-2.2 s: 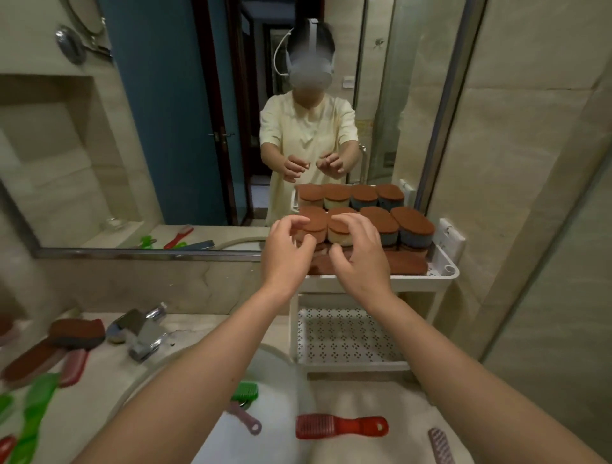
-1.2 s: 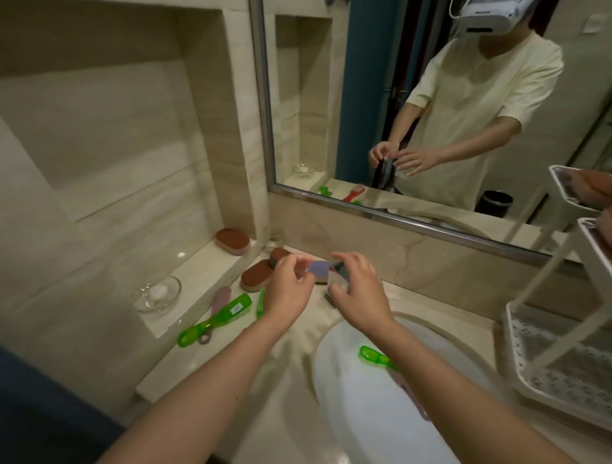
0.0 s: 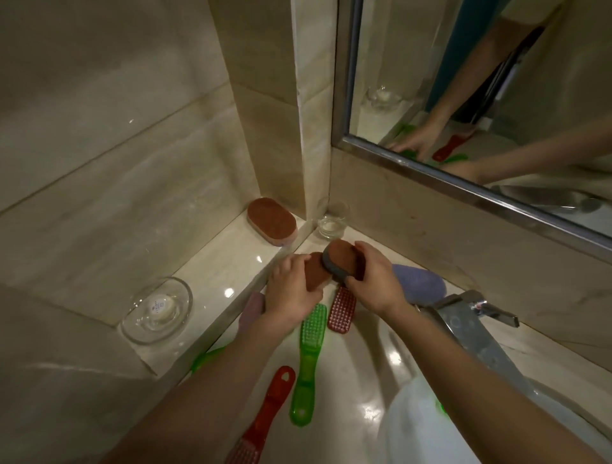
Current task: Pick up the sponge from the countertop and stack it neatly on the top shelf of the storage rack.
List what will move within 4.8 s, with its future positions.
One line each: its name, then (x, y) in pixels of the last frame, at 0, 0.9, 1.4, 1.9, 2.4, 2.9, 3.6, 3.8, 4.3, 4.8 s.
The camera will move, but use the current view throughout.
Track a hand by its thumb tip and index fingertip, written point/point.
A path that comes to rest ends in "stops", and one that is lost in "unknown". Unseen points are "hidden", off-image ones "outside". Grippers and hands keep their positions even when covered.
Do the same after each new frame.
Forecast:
pink sponge with brown top: (313, 272) (364, 277) outside hidden hidden hidden hidden hidden hidden hidden
blue sponge with brown top: (342, 260) (421, 264) outside hidden hidden hidden hidden hidden hidden hidden
left hand: (322, 285)/(309, 254) (389, 302)/(357, 274) outside unknown
right hand: (347, 279)/(355, 244) (435, 293)/(441, 256) outside unknown

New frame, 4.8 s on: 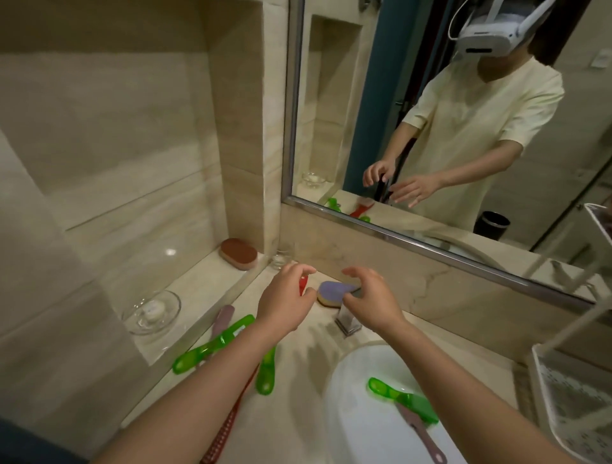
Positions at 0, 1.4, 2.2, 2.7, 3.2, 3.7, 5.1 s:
yellow sponge with brown top and purple base: (334, 293) (303, 261) (217, 260) (213, 268) (226, 259) (325, 244) outside
pink sponge with brown top: (238, 254) (238, 254) (238, 254) (237, 252) (253, 246) (349, 226) outside
left hand: (312, 284)/(316, 270) (291, 264)/(293, 276) (209, 262)/(194, 248) (205, 270)/(191, 263) (214, 261)/(205, 257) (331, 252)/(322, 220) outside
right hand: (349, 295)/(342, 273) (292, 271)/(308, 246) (242, 258)/(241, 241) (239, 264)/(239, 245) (251, 250)/(256, 239) (349, 235)/(352, 221) outside

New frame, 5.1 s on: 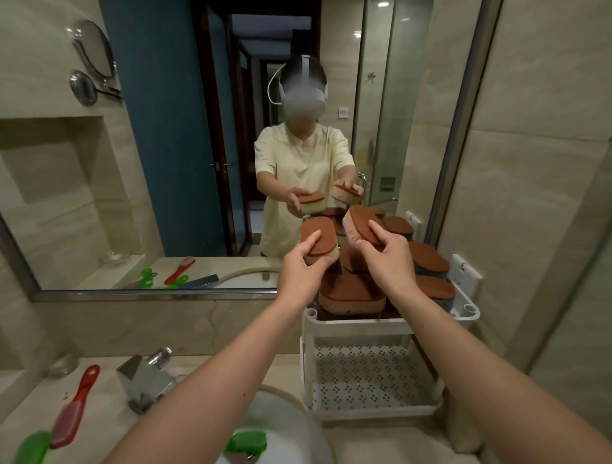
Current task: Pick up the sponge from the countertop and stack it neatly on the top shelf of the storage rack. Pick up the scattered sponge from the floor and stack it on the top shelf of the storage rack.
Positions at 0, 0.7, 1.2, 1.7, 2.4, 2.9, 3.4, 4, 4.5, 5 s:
pink sponge with brown top: (363, 228) (358, 246) (358, 252) stops
left hand: (331, 254)/(319, 227) (335, 259)/(330, 237) (329, 261)/(314, 232) (253, 346)/(246, 324) outside unknown
right hand: (357, 236)/(369, 217) (348, 254)/(360, 236) (356, 256)/(363, 228) (284, 331)/(271, 305) outside unknown

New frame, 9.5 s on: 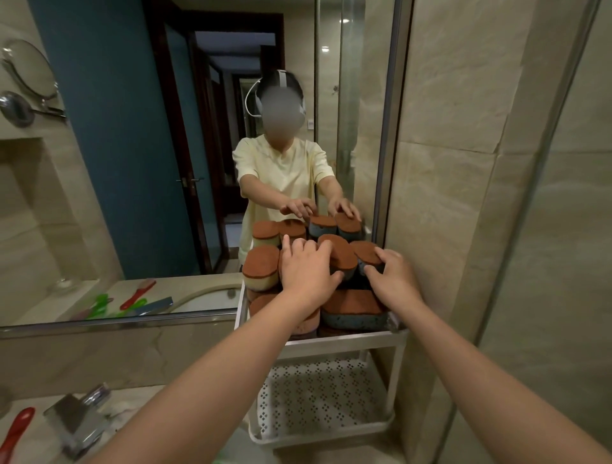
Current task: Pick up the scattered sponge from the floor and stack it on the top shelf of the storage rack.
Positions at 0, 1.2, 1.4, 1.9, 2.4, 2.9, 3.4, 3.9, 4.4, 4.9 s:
blue sponge with brown top: (338, 255) (316, 281) stops
blue sponge with brown top: (367, 256) (348, 280) stops
left hand: (343, 268)/(329, 248) (33, 399)/(31, 375) outside unknown
right hand: (364, 263)/(374, 246) (100, 358)/(91, 326) outside unknown

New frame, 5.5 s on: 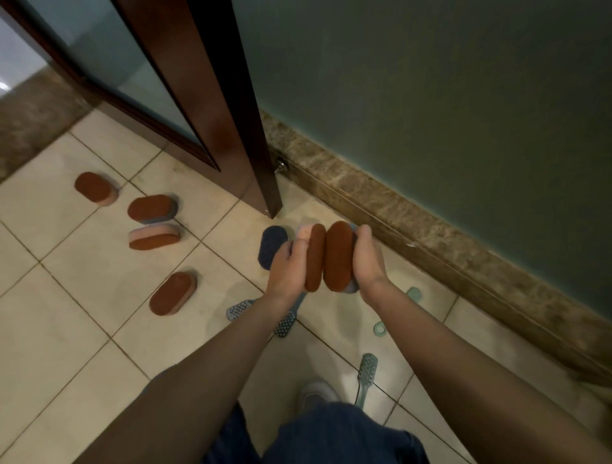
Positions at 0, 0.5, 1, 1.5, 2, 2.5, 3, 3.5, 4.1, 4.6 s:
pink sponge with brown top and purple base: (313, 257) (393, 166) hidden hidden hidden hidden hidden hidden hidden hidden
blue sponge with brown top and navy base: (340, 256) (530, 168) hidden hidden hidden hidden hidden hidden hidden hidden
left hand: (305, 224)/(319, 248) (392, 111)/(364, 162) unknown
right hand: (359, 226)/(336, 241) (497, 114)/(503, 131) unknown

